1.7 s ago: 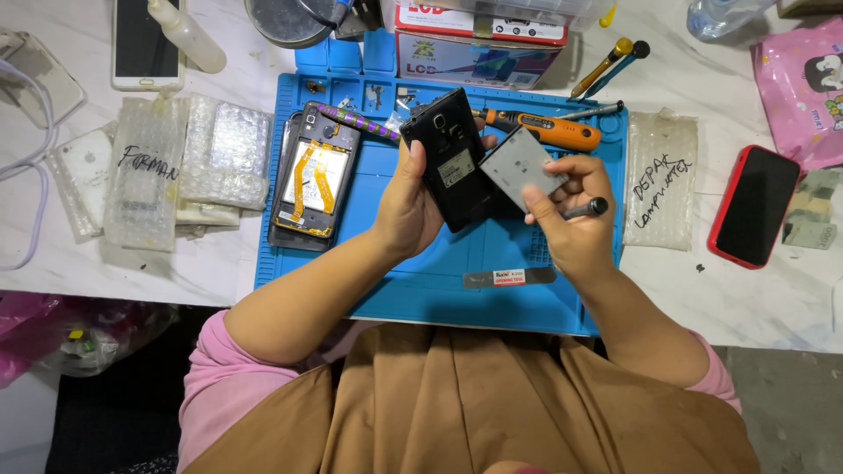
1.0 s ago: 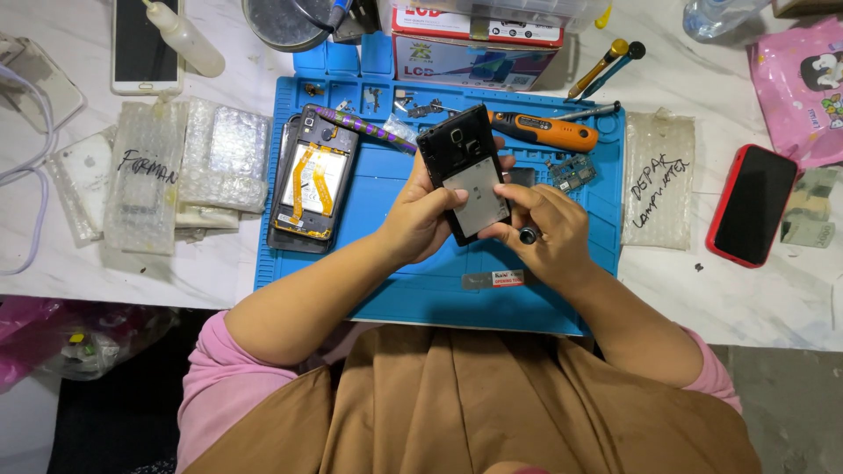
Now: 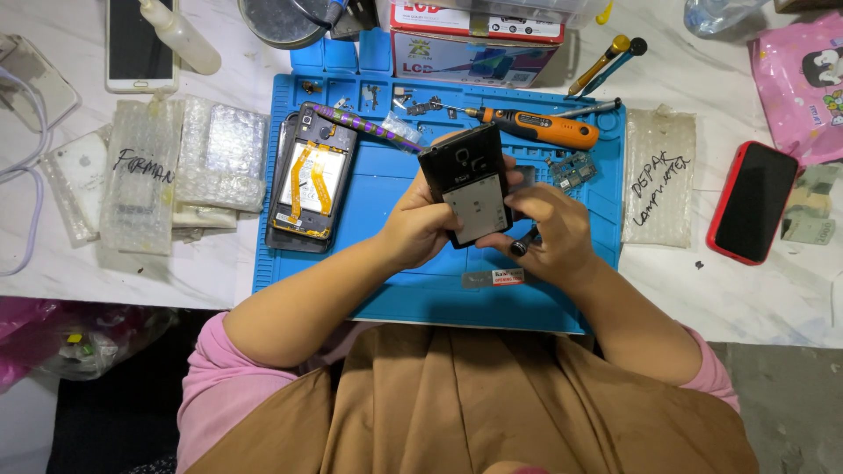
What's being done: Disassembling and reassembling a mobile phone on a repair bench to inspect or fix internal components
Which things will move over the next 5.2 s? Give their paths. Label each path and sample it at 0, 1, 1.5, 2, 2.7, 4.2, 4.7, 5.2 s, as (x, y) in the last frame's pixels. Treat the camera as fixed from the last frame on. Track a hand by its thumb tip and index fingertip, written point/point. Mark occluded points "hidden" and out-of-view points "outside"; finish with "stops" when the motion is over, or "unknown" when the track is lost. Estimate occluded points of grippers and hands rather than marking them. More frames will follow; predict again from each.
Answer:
black phone with open back: (470, 186) (470, 182) (474, 183) (478, 174) (479, 167) (453, 179) (440, 175) (442, 176)
silver phone battery: (477, 209) (477, 203) (478, 201) (471, 201) (477, 199) (455, 215) (480, 189) (493, 190)
small black screwdriver: (522, 245) (520, 245) (529, 238) (540, 215) (529, 223) (518, 227) (532, 186) (551, 171)
left hand: (465, 225)/(479, 145) (473, 184)/(476, 143) (481, 178)/(478, 146) (462, 165)/(480, 124) (472, 210)/(487, 125) (441, 140)/(464, 130) (390, 116)/(413, 105) (403, 121)/(417, 105)
right hand: (479, 236)/(509, 198) (482, 237)/(511, 202) (485, 233)/(528, 219) (492, 222)/(529, 198) (487, 217)/(520, 182) (476, 220)/(497, 191) (505, 193)/(518, 200) (526, 175)/(527, 174)

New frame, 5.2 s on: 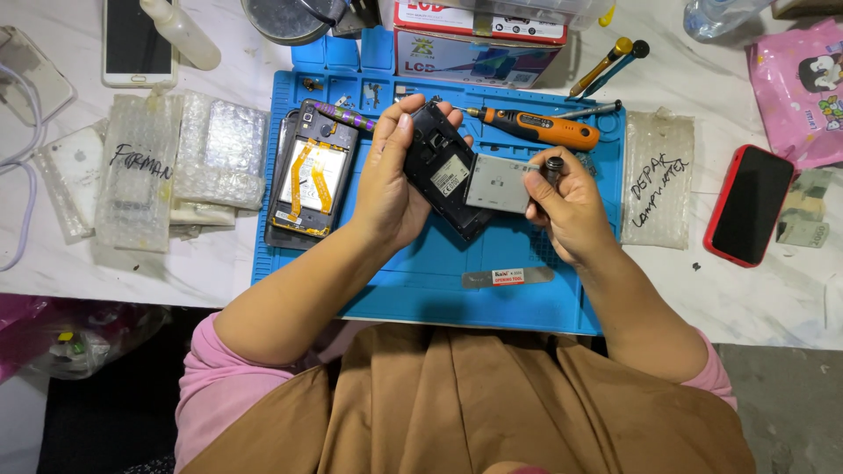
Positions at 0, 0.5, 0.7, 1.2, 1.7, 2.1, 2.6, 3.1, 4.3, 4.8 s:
black phone with open back: (445, 172) (431, 169) (430, 178) (418, 179) (443, 191) (453, 207) (454, 210) (456, 208) (458, 205) (463, 197)
silver phone battery: (502, 184) (498, 205) (470, 254) (456, 257) stops
small black screwdriver: (553, 169) (541, 177) (494, 224) (495, 264) (545, 270) (524, 265) (509, 268) hidden hidden hidden
flat metal pry tool with red label: (507, 276) (507, 276) (507, 276) (500, 280) (537, 275) (500, 234) (481, 219) (479, 214) (479, 213) (585, 183)
left hand: (407, 117)/(421, 100) (419, 147)/(403, 102) (392, 123)/(401, 102) (364, 118)/(392, 102) (400, 130)/(422, 122) (414, 138)/(442, 134) (420, 143)/(450, 140) (428, 143)/(447, 136) (423, 162)/(457, 140) (420, 132)/(481, 132)
right hand: (528, 172)/(529, 171) (529, 182)/(523, 175) (485, 231)/(481, 224) (503, 297)/(501, 267) (533, 283)/(526, 279) (497, 248)/(509, 245) (488, 239)/(478, 233) (485, 228)/(475, 230) (482, 227)/(474, 235) (597, 173)/(597, 176)

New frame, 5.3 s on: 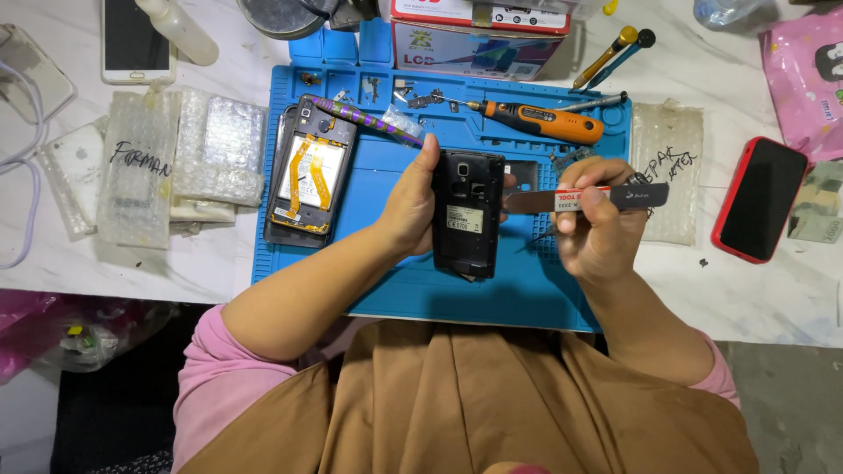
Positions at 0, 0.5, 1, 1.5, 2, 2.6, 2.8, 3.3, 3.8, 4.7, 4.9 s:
black phone with open back: (468, 215) (465, 212) (456, 209) (459, 215) (456, 211) (461, 206) (460, 209) (464, 221) (449, 181) (427, 163) (433, 175)
silver phone battery: (469, 278) (469, 278) (469, 278) (469, 278) (469, 278) (469, 278) (469, 278) (469, 278) (469, 278) (452, 249) (471, 240)
small black screwdriver: hidden hidden (602, 166) (577, 162) (584, 228) (616, 193) (605, 179) (525, 227) (533, 230) (502, 249) (533, 237)
flat metal pry tool with red label: (584, 199) (566, 189) (553, 186) (540, 186) (528, 223) (564, 195) (579, 198) (534, 233) hidden hidden hidden
left hand: (435, 135)/(505, 172) (434, 141)/(505, 148) (423, 143)/(489, 142) (420, 139)/(496, 149) (412, 148)/(485, 143) (489, 170)/(490, 146) (487, 174)/(485, 158) (474, 163)/(484, 177) (420, 124)/(453, 118) (378, 106)/(426, 93) (395, 117)/(442, 105)
right hand: (589, 185)/(587, 188) (538, 187)/(546, 182) (554, 176)/(560, 175) (542, 181)/(542, 179) (524, 215)/(539, 210) (561, 178)/(574, 186) (574, 174)/(584, 179) (489, 223)/(507, 240) (517, 256)/(537, 232) (496, 235)/(492, 248) (501, 230)/(509, 232)

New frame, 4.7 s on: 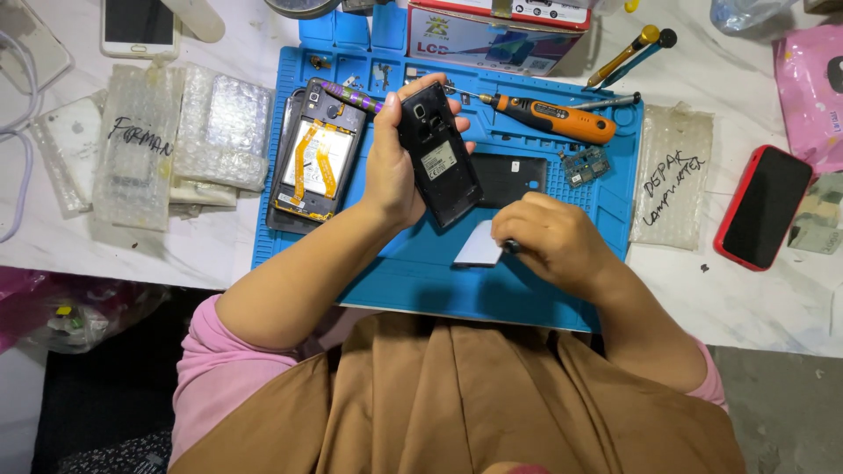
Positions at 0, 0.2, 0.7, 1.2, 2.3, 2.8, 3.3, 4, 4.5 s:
black phone with open back: (439, 154) (444, 167) (471, 190) (469, 190) (476, 193) (510, 171) (510, 173) (537, 148) (530, 185)
silver phone battery: (481, 245) (505, 236) (482, 219) (477, 215) (484, 214) (530, 199) (527, 200) (544, 175) (534, 216)
small black screwdriver: (511, 245) (545, 234) (529, 220) (499, 232) (512, 227) (546, 209) (549, 205) (573, 182) (570, 196)
left hand: (391, 93)/(440, 81) (408, 105)/(455, 95) (426, 121)/(488, 117) (427, 122)/(485, 118) (431, 142)/(511, 133) (498, 184)/(510, 176) (485, 179)/(501, 177) (500, 190)/(496, 207) (509, 191)/(484, 213)
right hand: (506, 231)/(502, 244) (512, 226)/(520, 229) (492, 215)/(502, 184) (479, 246)/(474, 193) (475, 239)/(502, 216) (511, 209)/(526, 197) (507, 212)/(526, 206) (539, 175)/(536, 178) (524, 198)/(531, 191)

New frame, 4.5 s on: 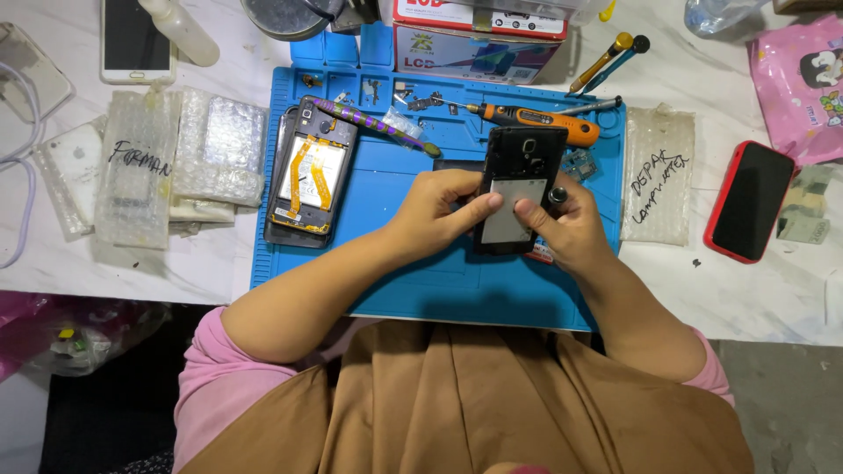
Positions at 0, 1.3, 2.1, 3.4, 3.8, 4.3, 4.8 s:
black phone with open back: (518, 188) (508, 213) (523, 256) (501, 161) (503, 164) (503, 155) (509, 160)
silver phone battery: (512, 211) (506, 232) (514, 277) (500, 180) (502, 185) (509, 175) (514, 183)
small black screwdriver: (557, 198) (562, 227) (571, 258) (556, 226) (557, 239) (572, 210) (568, 216)
left hand: (498, 194)/(475, 216) (485, 194)/(481, 212) (507, 246)/(498, 247) (469, 179)/(485, 204) (476, 183)/(495, 202) (501, 236)/(497, 249) (505, 231)/(479, 245)
right hand: (513, 201)/(520, 194) (521, 214)/(549, 234) (536, 233)/(548, 266) (519, 223)/(541, 241) (516, 226)/(537, 254) (535, 205)/(549, 227) (521, 213)/(542, 232)

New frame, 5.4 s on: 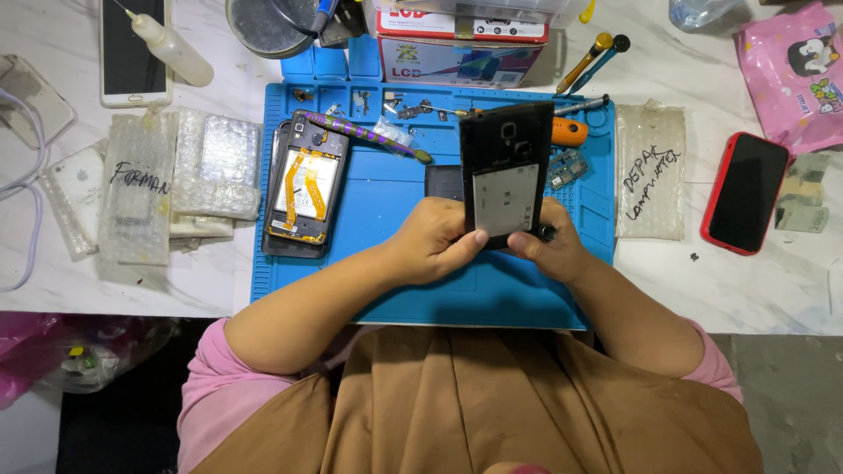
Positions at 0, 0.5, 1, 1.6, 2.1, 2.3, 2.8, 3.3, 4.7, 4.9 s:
black phone with open back: (506, 176) (504, 186) (505, 198) (497, 210) (503, 185) (490, 187) (377, 126) (393, 139) (450, 159) (449, 169)
silver phone battery: (506, 200) (499, 207) (497, 219) (491, 229) (501, 205) (491, 208) (388, 133) (403, 146) (449, 177) (451, 179)
small black screwdriver: (547, 233) (542, 211) (538, 227) (535, 232) (564, 196) (554, 196) (517, 235) (548, 219) (541, 292) hidden
flat metal pry tool with red label: (530, 251) (530, 251) (530, 251) (530, 251) (530, 251) (530, 251) (518, 249) (522, 227) (506, 247) (505, 280)
left hand: (487, 228)/(457, 248) (483, 196)/(481, 183) (484, 203)/(479, 205) (475, 202)/(473, 209) (479, 199)/(490, 174) (467, 193)/(491, 164) (343, 124)/(378, 91) (372, 130)/(357, 100) (409, 138)/(483, 140) (414, 150)/(471, 143)
right hand: (498, 237)/(512, 250) (488, 215)/(501, 221) (486, 219)/(502, 228) (484, 233)/(503, 241) (523, 181)/(514, 188) (502, 193)/(507, 186) (521, 259)/(524, 238) (510, 220)/(510, 213) (502, 248)/(485, 245) (498, 255)/(468, 250)

